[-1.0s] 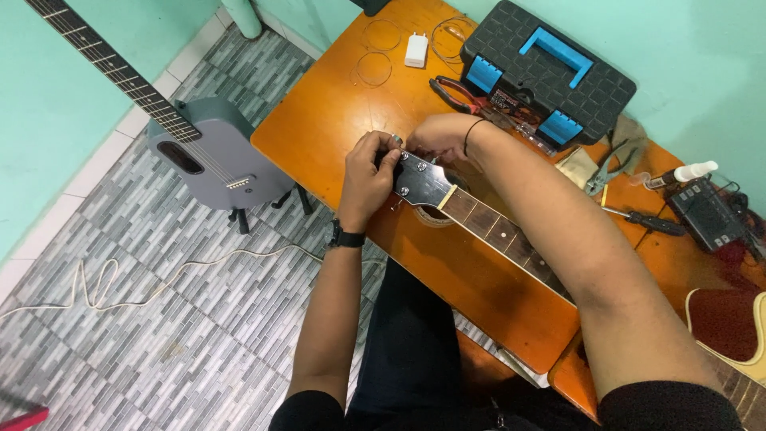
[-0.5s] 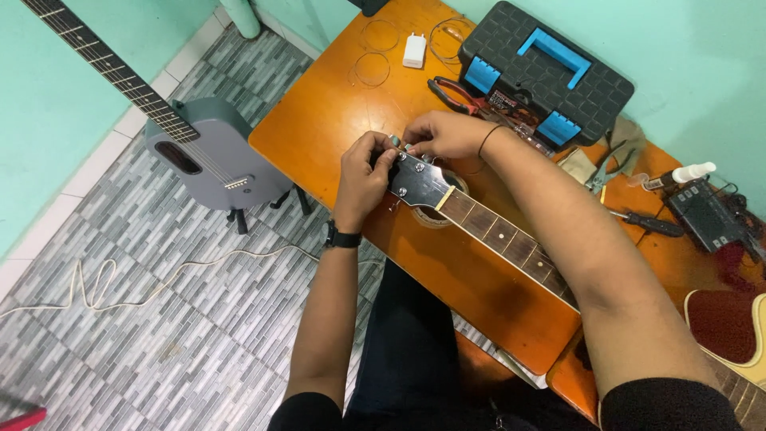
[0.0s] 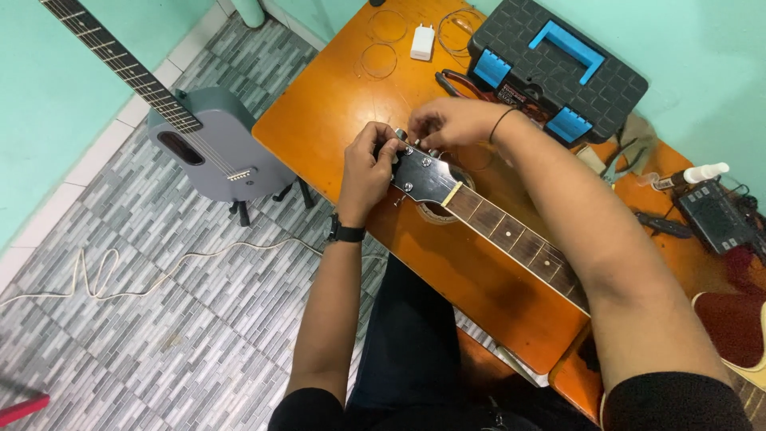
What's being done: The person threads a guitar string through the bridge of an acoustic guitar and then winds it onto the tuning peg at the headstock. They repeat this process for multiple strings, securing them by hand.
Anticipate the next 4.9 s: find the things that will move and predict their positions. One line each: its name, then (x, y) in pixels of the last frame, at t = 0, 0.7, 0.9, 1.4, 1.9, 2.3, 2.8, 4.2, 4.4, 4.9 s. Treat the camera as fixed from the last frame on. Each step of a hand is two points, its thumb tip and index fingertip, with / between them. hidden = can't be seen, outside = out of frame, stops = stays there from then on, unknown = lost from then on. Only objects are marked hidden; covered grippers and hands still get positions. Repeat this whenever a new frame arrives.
left hand: (398, 138)/(398, 142) (397, 136)/(396, 142) (396, 136)/(397, 143) (397, 136)/(397, 141) (397, 136)/(397, 140) (397, 135)/(398, 140) (398, 137)/(398, 141) (401, 137)/(400, 140) (403, 138)/(401, 140) (481, 202)/(426, 137)
right hand: (423, 145)/(418, 143) (414, 146)/(418, 146) (418, 149)/(417, 144) (412, 146)/(421, 155) (409, 128)/(437, 148) (409, 140)/(431, 148) (418, 149)/(419, 144) (413, 142)/(431, 144) (415, 142)/(416, 146) (419, 137)/(413, 137)

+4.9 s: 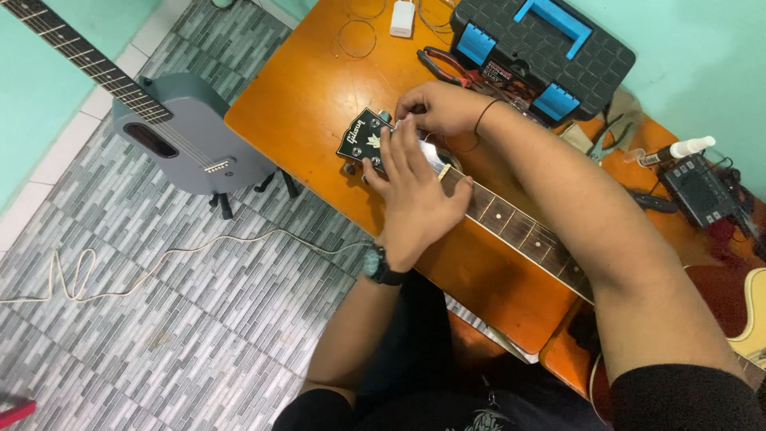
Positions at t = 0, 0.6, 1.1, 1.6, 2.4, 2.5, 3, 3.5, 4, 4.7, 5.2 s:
left hand: (468, 184)/(409, 119) (462, 192)/(423, 123) (462, 181)/(425, 124) (407, 158)/(357, 117) (398, 140)/(393, 138) (394, 138)/(392, 139) (392, 138)/(391, 137) (391, 140)/(390, 137) (390, 138)/(391, 138) (384, 136)/(385, 136) (379, 131)/(381, 131)
right hand: (402, 119)/(396, 119) (412, 128)/(393, 124) (401, 120)/(419, 135) (397, 124)/(393, 120) (387, 127)/(409, 131) (390, 126)/(414, 126) (396, 119)/(414, 128) (393, 118)/(414, 131) (401, 126)/(399, 132) (409, 127)/(409, 126) (389, 125)/(423, 131)

